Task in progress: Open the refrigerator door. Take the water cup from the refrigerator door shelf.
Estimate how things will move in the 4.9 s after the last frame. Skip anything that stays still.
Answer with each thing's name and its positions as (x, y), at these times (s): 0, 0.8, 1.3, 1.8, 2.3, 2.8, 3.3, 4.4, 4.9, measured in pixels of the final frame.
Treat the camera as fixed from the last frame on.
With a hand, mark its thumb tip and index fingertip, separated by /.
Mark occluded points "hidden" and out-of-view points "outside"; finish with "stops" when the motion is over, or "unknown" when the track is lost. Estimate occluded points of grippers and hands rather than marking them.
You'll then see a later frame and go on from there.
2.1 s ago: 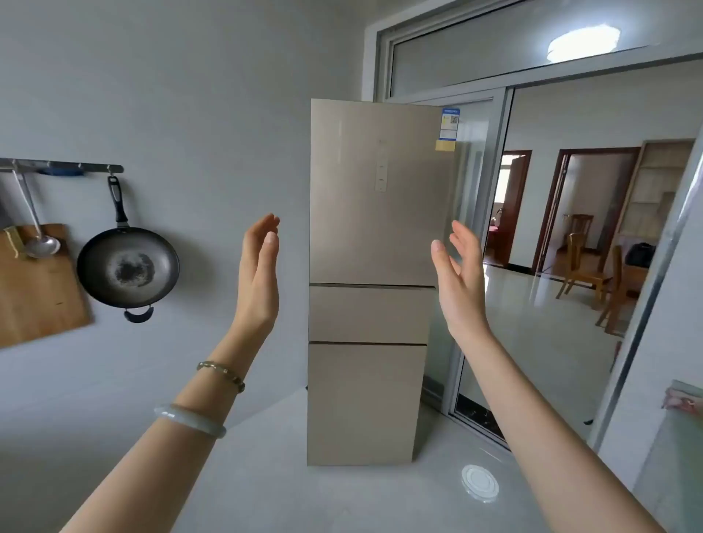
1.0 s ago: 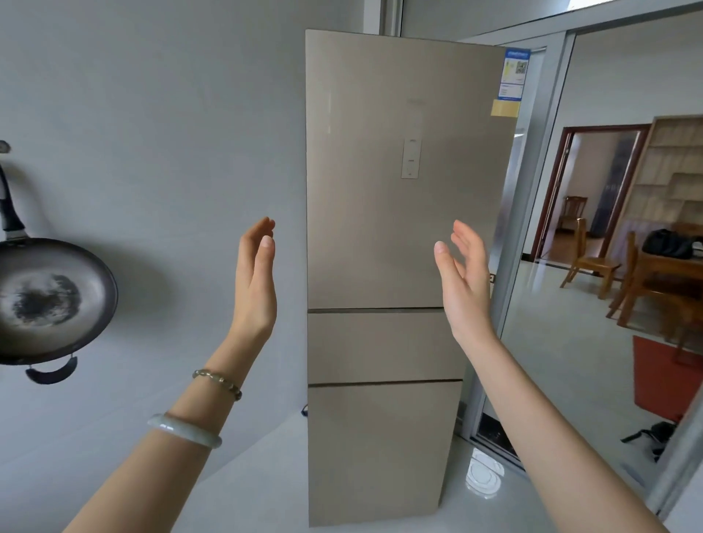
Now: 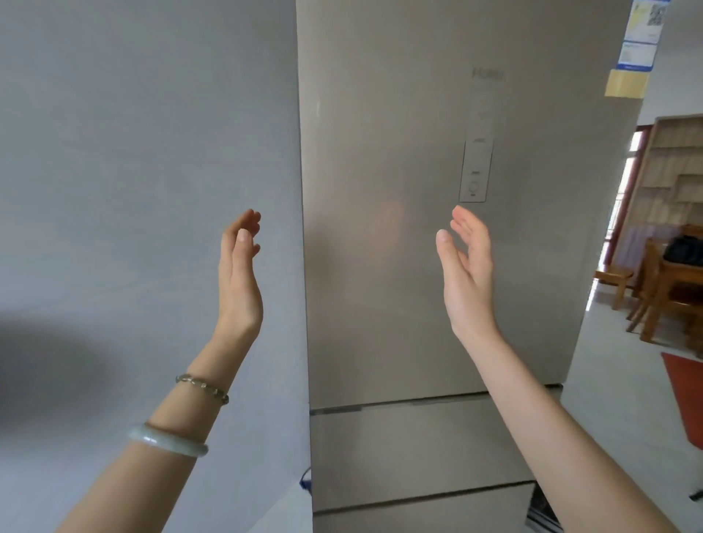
beige upper refrigerator door: (456, 198) (459, 202) (457, 208) (481, 224) (599, 278) outside outside outside outside
left hand: (241, 231)/(256, 213) (282, 253)/(319, 256) (284, 259)/(315, 265) (291, 301)/(331, 291) (459, 430)/(496, 389) (606, 528)/(595, 479) outside (615, 347)/(628, 385) (661, 350)/(686, 423)
right hand: (443, 234)/(455, 210) (345, 277)/(351, 241) (346, 279)/(352, 242) (363, 307)/(379, 252) (484, 435)/(550, 326) outside outside (682, 410)/outside (663, 429)/(688, 424)

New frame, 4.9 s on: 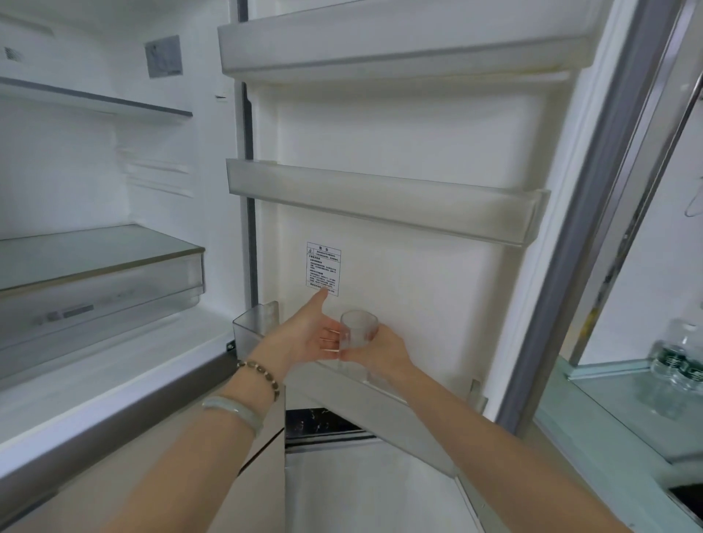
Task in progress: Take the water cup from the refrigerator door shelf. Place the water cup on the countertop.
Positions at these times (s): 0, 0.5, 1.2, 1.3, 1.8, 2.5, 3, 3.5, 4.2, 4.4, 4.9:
clear glass water cup: (357, 343) (368, 319) outside outside outside outside outside (702, 366) (671, 395) stops
left hand: (332, 291)/(353, 340) (325, 285)/(348, 343) (475, 340)/(541, 421) (537, 354)/(605, 437) outside outside (688, 344)/outside (660, 358)/(675, 380) (641, 382)/(659, 400) (643, 381)/(654, 403) (613, 368)/(638, 387)
right hand: (341, 353)/(354, 341) (352, 324)/(373, 312) (590, 405)/(588, 377) (671, 426)/(664, 397) outside outside outside (686, 367)/(701, 362) (661, 394)/(674, 391) (660, 393)/(672, 391) (667, 384)/(690, 384)

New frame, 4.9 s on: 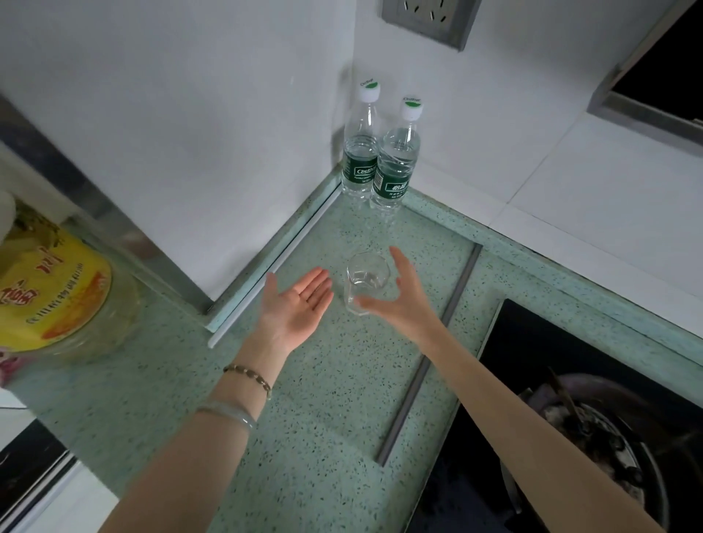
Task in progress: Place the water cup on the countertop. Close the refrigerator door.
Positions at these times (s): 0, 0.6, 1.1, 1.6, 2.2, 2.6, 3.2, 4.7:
left hand: (272, 271)/(323, 275) outside unknown
right hand: (350, 297)/(387, 246) (416, 396)/(530, 228) unknown

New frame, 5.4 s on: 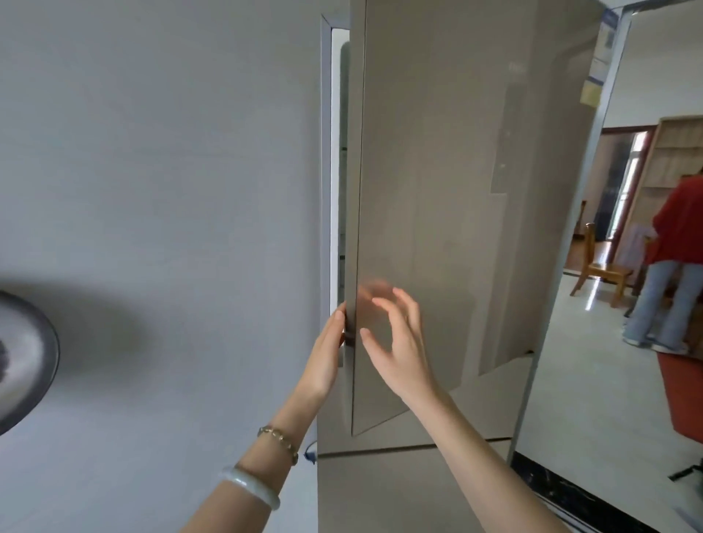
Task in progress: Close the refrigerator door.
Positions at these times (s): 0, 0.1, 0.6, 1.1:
beige upper refrigerator door: (472, 203) (463, 200) (443, 191) (439, 194)
left hand: (345, 309)/(365, 301) (335, 300)/(359, 293) (315, 268)/(333, 265) (318, 257)/(324, 260)
right hand: (364, 330)/(371, 302) (357, 315)/(363, 280) (348, 286)/(345, 260) (345, 281)/(344, 256)

